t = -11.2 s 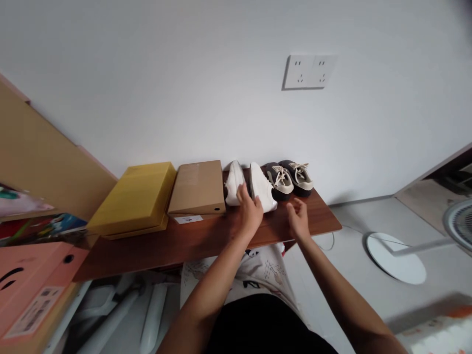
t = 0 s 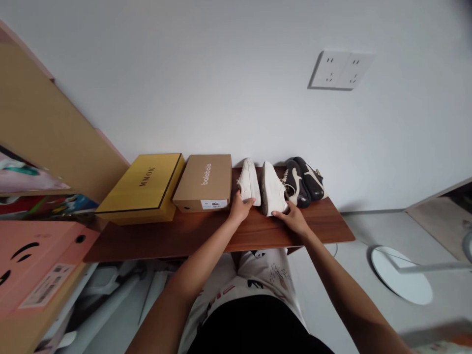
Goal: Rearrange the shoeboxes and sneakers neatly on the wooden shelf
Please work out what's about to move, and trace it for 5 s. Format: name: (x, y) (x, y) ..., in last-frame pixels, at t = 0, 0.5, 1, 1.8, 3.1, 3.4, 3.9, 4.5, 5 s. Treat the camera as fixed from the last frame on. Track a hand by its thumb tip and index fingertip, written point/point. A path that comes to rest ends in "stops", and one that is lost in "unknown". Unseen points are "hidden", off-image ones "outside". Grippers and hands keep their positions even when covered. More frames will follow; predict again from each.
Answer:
yellow shoebox: (144, 187) (144, 187) (144, 187) (144, 187) (144, 187) (144, 187) (143, 187) (137, 186) (140, 178)
brown cardboard shoebox: (204, 182) (204, 182) (204, 182) (204, 182) (204, 182) (204, 182) (205, 183) (207, 184) (215, 182)
left hand: (253, 200)/(242, 191) (257, 201)/(253, 190) (253, 202)/(253, 192) (286, 204)/(284, 186) (308, 198)/(310, 187) (270, 215)/(273, 200) (124, 210)/(126, 216) (118, 204)/(110, 207) (151, 219)/(145, 216)
right hand: (272, 214)/(279, 204) (273, 209)/(277, 202) (269, 204)/(267, 195) (304, 191)/(308, 179) (316, 187)/(316, 182) (283, 196)/(283, 189) (217, 201)/(213, 208) (215, 195)/(226, 200) (195, 210)/(199, 196)

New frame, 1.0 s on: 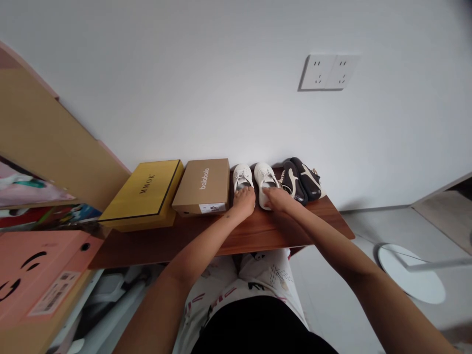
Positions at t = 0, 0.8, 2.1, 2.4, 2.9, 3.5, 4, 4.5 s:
brown cardboard shoebox: (203, 187) (203, 187) (203, 187) (203, 187) (203, 189) (204, 189) (213, 187) (212, 187)
left hand: (251, 205)/(251, 195) (283, 206)/(281, 188) (305, 199)/(306, 188) (265, 217)/(268, 202) (125, 218)/(128, 223) (120, 213)/(113, 216) (151, 225)/(146, 223) (165, 231)/(161, 231)
right hand: (267, 207)/(265, 197) (301, 191)/(304, 180) (313, 187)/(313, 182) (278, 198)/(278, 191) (215, 205)/(212, 212) (212, 200)/(223, 205) (193, 215)/(197, 201) (198, 215)/(194, 209)

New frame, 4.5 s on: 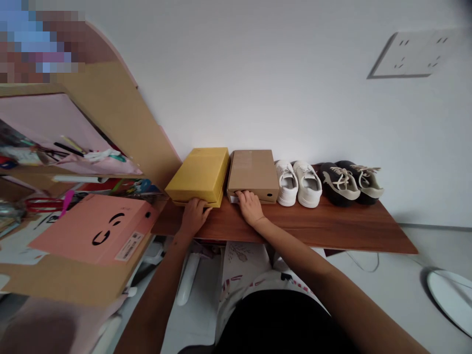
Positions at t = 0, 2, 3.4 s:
yellow shoebox: (199, 177) (210, 174) (210, 174)
black sneaker with cream laces: (338, 184) (338, 184) (353, 185)
left hand: (210, 211)/(207, 210) (321, 214)/(315, 200) (353, 209)/(345, 195)

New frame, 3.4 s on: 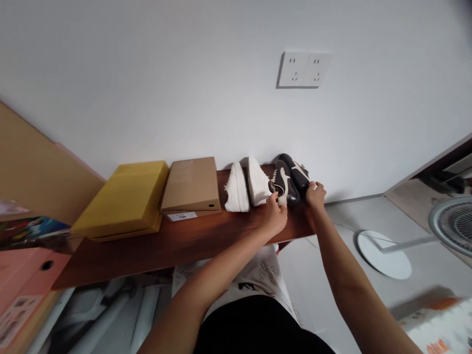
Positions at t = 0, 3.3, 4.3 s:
left hand: (285, 205)/(279, 193) (82, 225)/(80, 222) (178, 220)/(176, 212)
right hand: (314, 183)/(315, 184) (135, 217)/(152, 211) (206, 189)/(213, 179)

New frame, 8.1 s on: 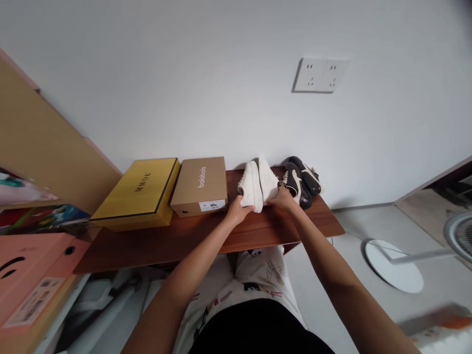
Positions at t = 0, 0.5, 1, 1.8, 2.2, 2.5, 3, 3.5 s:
black sneaker with cream laces: (296, 185) (296, 185) (296, 185) (296, 185) (293, 183) (288, 177) stops
left hand: (253, 209)/(247, 203) (254, 208)/(251, 200) (253, 205)/(253, 196) (257, 201)/(258, 189) (305, 208)/(296, 203) (304, 199)/(300, 191) (298, 201)/(297, 194) (297, 199)/(298, 190)
right hand: (266, 206)/(277, 190) (269, 204)/(270, 188) (267, 204)/(264, 191) (272, 193)/(273, 183) (310, 187)/(314, 191) (312, 191)/(314, 183) (307, 193)/(307, 187) (305, 193)/(306, 189)

